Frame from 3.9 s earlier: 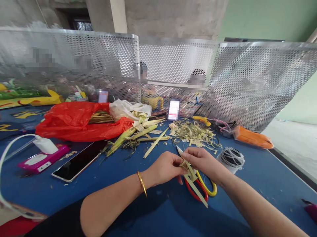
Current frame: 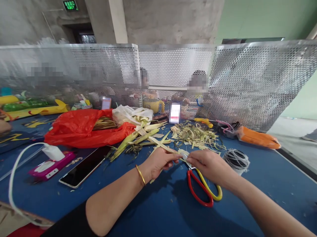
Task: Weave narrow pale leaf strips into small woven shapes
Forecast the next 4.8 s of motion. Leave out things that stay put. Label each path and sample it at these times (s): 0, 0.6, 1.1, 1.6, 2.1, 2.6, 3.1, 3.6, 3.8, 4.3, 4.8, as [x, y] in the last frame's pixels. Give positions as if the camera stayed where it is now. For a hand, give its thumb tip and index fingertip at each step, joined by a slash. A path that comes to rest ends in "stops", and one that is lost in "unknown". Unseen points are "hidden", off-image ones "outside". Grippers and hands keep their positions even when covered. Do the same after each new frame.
pale leaf strip weaving: [180, 155] [180, 161] [185, 172] [189, 176] [180, 153] [180, 155] [178, 153] [178, 153] [180, 154] [184, 162] [186, 164]
left hand: [186, 156]/[181, 159] [186, 161]/[181, 167] [194, 173]/[187, 183] [195, 177]/[195, 188] [184, 153]/[185, 156] [188, 157]/[185, 157] [184, 153]/[180, 155] [186, 154]/[179, 160] [184, 150]/[184, 160] [190, 162]/[188, 168] [189, 159]/[190, 171]
right hand: [189, 157]/[193, 165] [189, 155]/[190, 162] [178, 162]/[184, 166] [184, 153]/[190, 162] [186, 165]/[180, 167] [177, 176]/[180, 184] [184, 158]/[188, 165] [191, 162]/[198, 173] [187, 161]/[191, 172] [186, 152]/[190, 161] [191, 147]/[197, 156]

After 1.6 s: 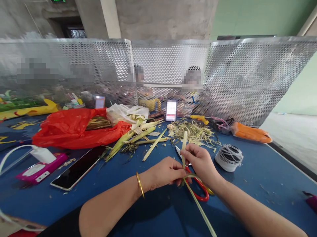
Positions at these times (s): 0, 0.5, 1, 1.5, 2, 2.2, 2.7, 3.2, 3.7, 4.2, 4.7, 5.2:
pale leaf strip weaving: [185, 172] [176, 151] [175, 153] [174, 150] [174, 150] [176, 151] [180, 159] [181, 161] [183, 166] [176, 151] [177, 153] [174, 151]
left hand: [191, 173]/[191, 184] [180, 150]/[180, 153] [183, 155]/[181, 154] [180, 150]/[176, 152] [181, 151]/[175, 158] [179, 147]/[180, 157] [186, 159]/[183, 165] [185, 156]/[185, 168] [190, 168]/[185, 177] [180, 153]/[182, 154] [186, 156]/[184, 156] [178, 149]/[176, 152]
right hand: [180, 150]/[186, 158] [182, 162]/[176, 164] [173, 173]/[176, 181] [180, 155]/[184, 162] [187, 159]/[194, 169] [182, 158]/[187, 169] [181, 149]/[186, 158] [187, 144]/[192, 153] [180, 152]/[184, 160] [175, 170]/[171, 168] [175, 172]/[178, 179] [179, 156]/[184, 163]

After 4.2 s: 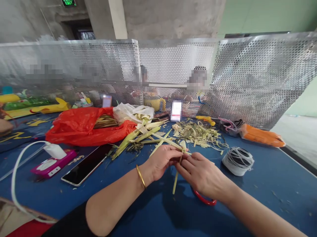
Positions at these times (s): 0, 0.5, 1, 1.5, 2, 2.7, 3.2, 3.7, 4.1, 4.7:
pale leaf strip weaving: [182, 153] [184, 155] [180, 152] [179, 148] [177, 146] [188, 160] [189, 160] [184, 159] [189, 145] [185, 151]
left hand: [187, 154]/[189, 155] [194, 158]/[192, 157] [185, 150]/[183, 153] [180, 145]/[180, 151] [178, 142]/[181, 146] [192, 160]/[193, 163] [192, 160]/[192, 163] [188, 158]/[186, 164] [172, 145]/[178, 147] [183, 147]/[185, 152]
right hand: [182, 172]/[177, 169] [182, 174]/[184, 181] [185, 157]/[191, 165] [188, 157]/[192, 167] [203, 141]/[200, 145] [194, 146]/[191, 148] [197, 143]/[196, 142] [196, 147]/[191, 143] [194, 145]/[197, 155] [190, 154]/[192, 163]

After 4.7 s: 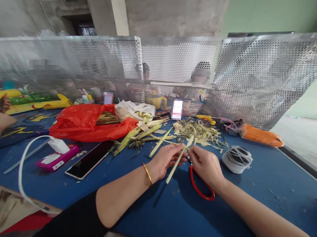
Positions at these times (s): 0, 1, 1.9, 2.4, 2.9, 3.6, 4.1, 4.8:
pale leaf strip weaving: [186, 149] [178, 147] [180, 162] [182, 153] [179, 153] [182, 157] [181, 153] [185, 158]
left hand: [183, 145]/[186, 149] [179, 145]/[180, 144] [187, 153]/[185, 164] [180, 153]/[187, 152] [184, 154]/[185, 152] [185, 155]/[185, 152] [183, 154]/[183, 152] [193, 160]/[188, 160]
right hand: [190, 152]/[192, 160] [181, 156]/[183, 168] [179, 136]/[182, 143] [187, 160]/[183, 160] [176, 170]/[168, 166] [185, 155]/[188, 164] [185, 160]/[181, 164] [189, 156]/[191, 164]

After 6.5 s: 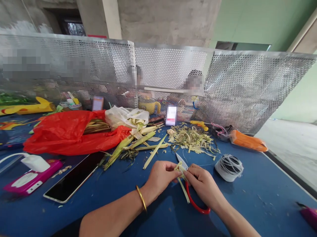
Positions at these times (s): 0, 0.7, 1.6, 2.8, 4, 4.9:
pale leaf strip weaving: [180, 169] [181, 170] [181, 178] [175, 170] [174, 161] [174, 161]
left hand: [184, 172]/[184, 173] [183, 175]/[184, 179] [185, 175]/[186, 185] [181, 174]/[179, 179] [180, 163]/[178, 166] [178, 159]/[173, 165]
right hand: [184, 170]/[192, 185] [183, 170]/[189, 182] [186, 149]/[188, 157] [186, 163]/[184, 169] [170, 193]/[163, 187] [181, 168]/[185, 179]

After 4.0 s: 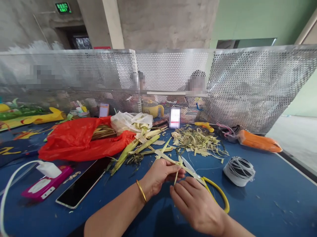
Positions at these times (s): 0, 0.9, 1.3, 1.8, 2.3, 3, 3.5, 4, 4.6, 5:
pale leaf strip weaving: [179, 165] [179, 165] [178, 166] [180, 168] [184, 179] [187, 180] [182, 170] [181, 167] [179, 164] [180, 166]
left hand: [185, 167]/[183, 170] [183, 163]/[178, 169] [182, 160]/[179, 168] [182, 158]/[175, 171] [189, 175]/[184, 184] [191, 176]/[189, 190] [187, 167]/[186, 176] [189, 172]/[186, 173] [183, 166]/[184, 165] [182, 168]/[182, 166]
right hand: [176, 199]/[169, 193] [186, 172]/[191, 183] [185, 176]/[190, 186] [189, 165]/[187, 163] [187, 171]/[183, 173] [187, 167]/[188, 176] [195, 165]/[189, 162] [180, 189]/[179, 194] [185, 173]/[184, 166] [188, 175]/[186, 186]

